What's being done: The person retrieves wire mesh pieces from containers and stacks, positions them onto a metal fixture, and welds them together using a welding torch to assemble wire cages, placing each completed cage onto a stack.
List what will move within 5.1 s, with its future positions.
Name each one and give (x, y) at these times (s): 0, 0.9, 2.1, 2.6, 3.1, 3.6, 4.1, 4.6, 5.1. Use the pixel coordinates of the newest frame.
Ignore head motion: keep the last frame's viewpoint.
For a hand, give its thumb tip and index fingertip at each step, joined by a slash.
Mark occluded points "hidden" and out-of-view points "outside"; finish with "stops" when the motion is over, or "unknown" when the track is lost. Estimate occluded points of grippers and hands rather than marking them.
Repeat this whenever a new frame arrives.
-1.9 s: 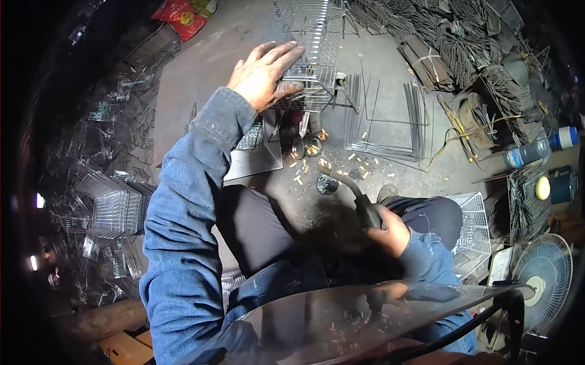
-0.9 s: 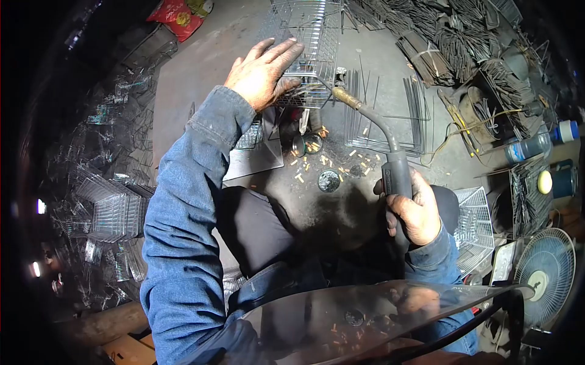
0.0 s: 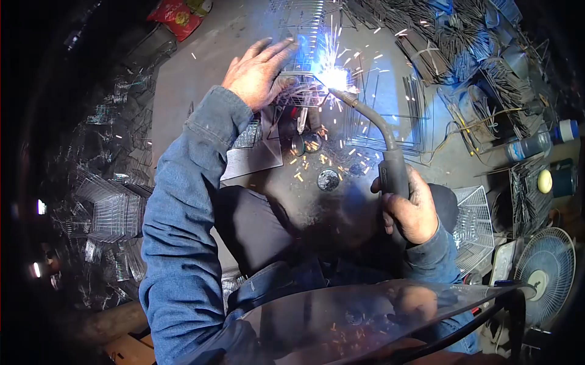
wire mesh cage: (306, 50) (300, 41) (283, 37) (282, 34) (282, 35) (282, 39) (290, 37) (284, 36) (284, 35)
welding torch: (393, 166) (388, 160) (416, 109) (402, 112) (403, 114) (413, 123) (388, 126) stops
left hand: (288, 81)/(293, 46) (285, 83)/(289, 54) (352, 47)/(373, 19) (356, 46)/(366, 19) (355, 47)/(369, 18) (346, 47)/(355, 15) (346, 47)/(354, 13) (324, 33)/(347, 14) (325, 34)/(348, 16)
right hand: (390, 199)/(384, 173) (379, 196)/(376, 163) (413, 118)/(408, 109) (398, 121)/(396, 115) (399, 123)/(398, 114) (407, 127)/(398, 121) (395, 130)/(383, 123) stops

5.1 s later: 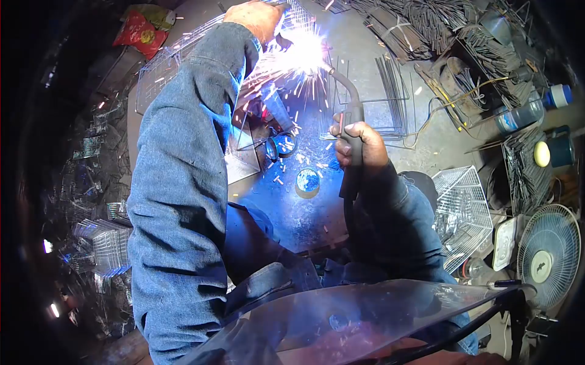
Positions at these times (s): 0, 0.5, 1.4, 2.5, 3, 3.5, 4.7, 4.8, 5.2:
wire mesh cage: (215, 50) (250, 44) (238, 75) (165, 170) (187, 115) (197, 97) (222, 81) (221, 79) (229, 84)
welding torch: (354, 119) (363, 125) (326, 246) (326, 246) (326, 246) (326, 246) (326, 246) (326, 246) (327, 236)
small wire mesh piece: hidden hidden (439, 218) hidden hidden (287, 119) (294, 89) (290, 94) (272, 114)
left hand: (258, 37)/(283, 9) (283, 36)/outside (205, 70)/(198, 56) (212, 223)/(206, 203) (197, 134)/(186, 109) (166, 132)/(166, 112) (213, 126)/(201, 91) (228, 111)/(209, 67) (246, 120)/(234, 67)
right hand: (351, 126)/(339, 121) (353, 150)/(355, 144) (433, 215)/(445, 224) (299, 139)/(306, 133) (280, 87)/(289, 78) (283, 112)/(289, 101) (296, 97)/(300, 92) (291, 100)/(295, 97) (278, 119)/(283, 113)

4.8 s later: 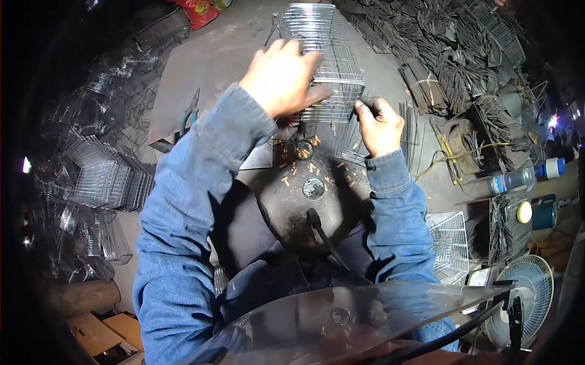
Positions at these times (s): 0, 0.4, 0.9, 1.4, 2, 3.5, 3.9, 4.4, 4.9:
wire mesh cage: (320, 64) (318, 72) (313, 75) (315, 79) (319, 83) (310, 82) (319, 74) (306, 56) (314, 68)
welding torch: (329, 245) (338, 231) (353, 209) (372, 177) (381, 185) (377, 184) (405, 174) (383, 178) (387, 180)
small wire mesh piece: (360, 99) (339, 108) hidden hidden hidden hidden hidden hidden hidden
left hand: (320, 88)/(321, 51) (321, 104)/(330, 61) (303, 104)/(322, 60) unknown
right hand: (360, 103)/(362, 102) (343, 114)/(346, 111) (295, 219)/(300, 212) (364, 185)/(357, 184) (374, 198)/(365, 194) (369, 198)/(361, 191) (392, 190)/(387, 182) (378, 189)/(376, 178) (377, 196)/(373, 182)

